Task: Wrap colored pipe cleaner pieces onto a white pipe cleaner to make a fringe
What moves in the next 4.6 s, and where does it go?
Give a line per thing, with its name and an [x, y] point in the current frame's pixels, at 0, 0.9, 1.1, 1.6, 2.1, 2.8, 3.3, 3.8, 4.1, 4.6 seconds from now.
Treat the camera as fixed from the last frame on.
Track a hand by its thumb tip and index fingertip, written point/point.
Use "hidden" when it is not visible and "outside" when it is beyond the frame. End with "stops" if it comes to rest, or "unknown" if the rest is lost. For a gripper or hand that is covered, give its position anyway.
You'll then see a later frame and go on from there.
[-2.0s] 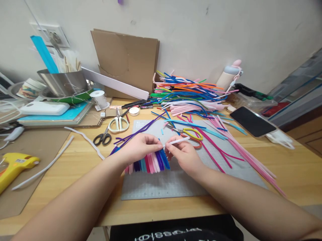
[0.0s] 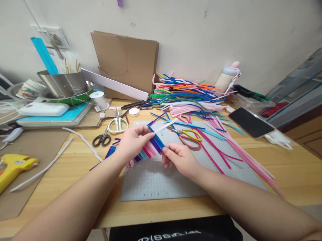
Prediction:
multicolored fringe on white pipe cleaner: [143, 150] [145, 155] [147, 160] [148, 159] [145, 159] [147, 168] [147, 171] stops
left hand: [155, 134]/[152, 138] [159, 140]/[155, 143] [162, 144]/[157, 149] [162, 147]/[159, 149] [159, 145]/[156, 149] [162, 156]/[160, 160] [162, 159]/[161, 163] [162, 160]/[163, 161] [161, 159]/[162, 161] [163, 157]/[160, 160]
right hand: [163, 148]/[164, 158] [163, 147]/[161, 153] [162, 149]/[159, 150] [162, 148]/[160, 150] [185, 138]/[192, 126] [166, 156]/[163, 153] [170, 160]/[165, 163] [165, 162]/[166, 161] [167, 163]/[166, 161] [167, 158]/[169, 163]

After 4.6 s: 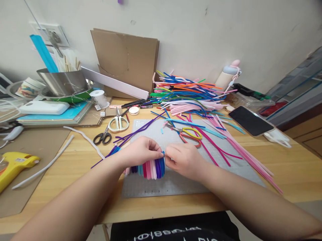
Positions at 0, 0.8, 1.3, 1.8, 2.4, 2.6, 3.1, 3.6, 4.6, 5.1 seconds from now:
multicolored fringe on white pipe cleaner: [146, 167] [145, 160] [146, 159] [148, 160] [146, 157] [145, 155] [145, 156] [142, 157] [141, 165] [140, 164]
scissors with yellow and red handles: [186, 133] [186, 133] [186, 133] [186, 133] [183, 132] [182, 133] [192, 120] [178, 137] [174, 150] [172, 150]
left hand: [163, 154]/[161, 157] [161, 148]/[162, 150] [161, 149]/[161, 151] [163, 147]/[161, 149] [162, 143]/[159, 146] [159, 140]/[157, 142] [158, 141]/[156, 140] [159, 142]/[157, 142] [160, 152]/[160, 151] [159, 150]/[157, 152]
right hand: [168, 156]/[170, 160] [165, 148]/[166, 151] [165, 149]/[166, 150] [166, 147]/[167, 145] [183, 134]/[186, 132] [183, 136]/[186, 135] [190, 119]/[189, 125] [180, 147]/[175, 148] [171, 165]/[178, 155] [171, 164]/[175, 157]

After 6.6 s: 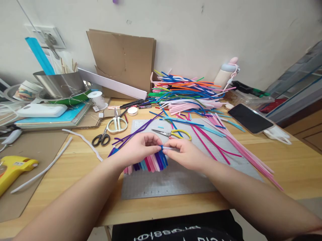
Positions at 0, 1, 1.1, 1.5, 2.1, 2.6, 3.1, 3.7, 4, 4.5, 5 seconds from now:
multicolored fringe on white pipe cleaner: [147, 162] [151, 164] [151, 165] [150, 157] [145, 166] [145, 168] [145, 174] [147, 174] [147, 171] [147, 153] [149, 153]
left hand: [163, 149]/[163, 148] [164, 149]/[163, 149] [164, 150]/[163, 150] [162, 147]/[163, 146] [159, 157]/[160, 159] [160, 157]/[160, 160] [160, 163]/[158, 168] [161, 166]/[160, 166] [161, 163]/[161, 162] [157, 142]/[156, 141] [162, 141]/[162, 141]
right hand: [164, 151]/[161, 153] [165, 149]/[166, 153] [166, 149]/[167, 153] [166, 145]/[164, 147] [162, 156]/[162, 158] [163, 157]/[165, 161] [164, 165]/[166, 167] [169, 166]/[170, 165] [167, 149]/[169, 160] [159, 151]/[159, 157] [157, 153]/[158, 158]

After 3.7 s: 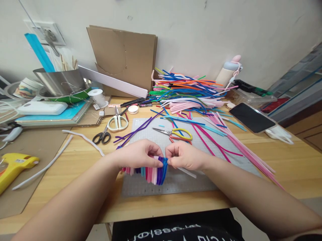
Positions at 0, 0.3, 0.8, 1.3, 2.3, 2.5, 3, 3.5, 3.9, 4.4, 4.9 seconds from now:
multicolored fringe on white pipe cleaner: [147, 172] [148, 169] [147, 151] [150, 152] [150, 153] [149, 153] [149, 152] [149, 151] [149, 149] [151, 153] [152, 154]
long light blue pipe cleaner: [197, 125] [197, 125] [197, 125] [197, 125] [197, 125] [198, 123] [200, 123] [215, 122] [216, 127] [206, 156] [206, 157]
left hand: [162, 164]/[161, 165] [162, 161]/[162, 160] [158, 141]/[157, 140] [163, 140]/[163, 139] [163, 140]/[161, 143] [163, 140]/[161, 143] [162, 139]/[163, 138] [161, 138]/[159, 140] [159, 131]/[157, 132] [164, 137]/[163, 135] [165, 139]/[164, 138]
right hand: [170, 165]/[171, 164] [168, 147]/[170, 159] [160, 149]/[159, 155] [158, 152]/[159, 157] [187, 118]/[186, 119] [184, 120]/[184, 120] [191, 113]/[185, 108] [200, 115]/[193, 101] [184, 127]/[181, 127] [167, 141]/[164, 145] [168, 140]/[165, 149]

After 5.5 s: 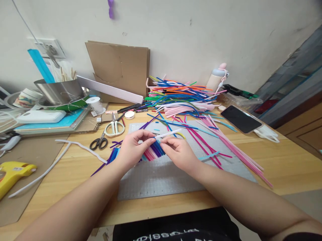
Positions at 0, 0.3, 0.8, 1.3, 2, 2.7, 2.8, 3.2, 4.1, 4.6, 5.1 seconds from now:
multicolored fringe on white pipe cleaner: [145, 153] [146, 155] [147, 156] [147, 157] [146, 161] [145, 157] [146, 157] [144, 156] [146, 160] stops
long light blue pipe cleaner: [190, 156] [190, 157] [191, 158] [191, 158] [190, 151] [166, 130] [169, 123] [153, 114] [166, 104] [154, 104] [165, 105]
left hand: [156, 139]/[155, 138] [157, 141]/[157, 140] [159, 142]/[158, 142] [158, 143]/[157, 144] [159, 146]/[157, 147] [156, 143]/[154, 146] [157, 146]/[155, 148] [158, 149]/[158, 152] [159, 145]/[153, 144] [159, 145]/[155, 143] [158, 146]/[155, 144]

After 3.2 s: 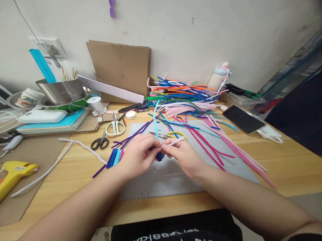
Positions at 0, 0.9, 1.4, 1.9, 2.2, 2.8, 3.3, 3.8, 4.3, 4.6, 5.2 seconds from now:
multicolored fringe on white pipe cleaner: [146, 157] [147, 161] [146, 160] [146, 160] [147, 161] [149, 162] [144, 160] [144, 160] [144, 162] stops
long light blue pipe cleaner: [155, 114] [168, 104] [155, 104] [166, 105] [151, 120] [147, 85] [163, 195] [163, 194] [172, 194] [174, 192] [180, 192]
left hand: [160, 149]/[160, 152] [161, 145]/[154, 144] [160, 145]/[156, 143] [160, 146]/[157, 144] [160, 145]/[158, 143] [161, 148]/[163, 148] [160, 145]/[156, 146] [159, 146]/[158, 146] [161, 151]/[157, 150] stops
right hand: [162, 146]/[163, 150] [163, 146]/[162, 148] [162, 145]/[161, 147] [160, 145]/[161, 145] [159, 147]/[161, 147] [161, 146]/[164, 147] [157, 146]/[158, 146] [159, 146]/[159, 147] [159, 150]/[160, 151] [161, 148]/[160, 150] [157, 151]/[158, 153]

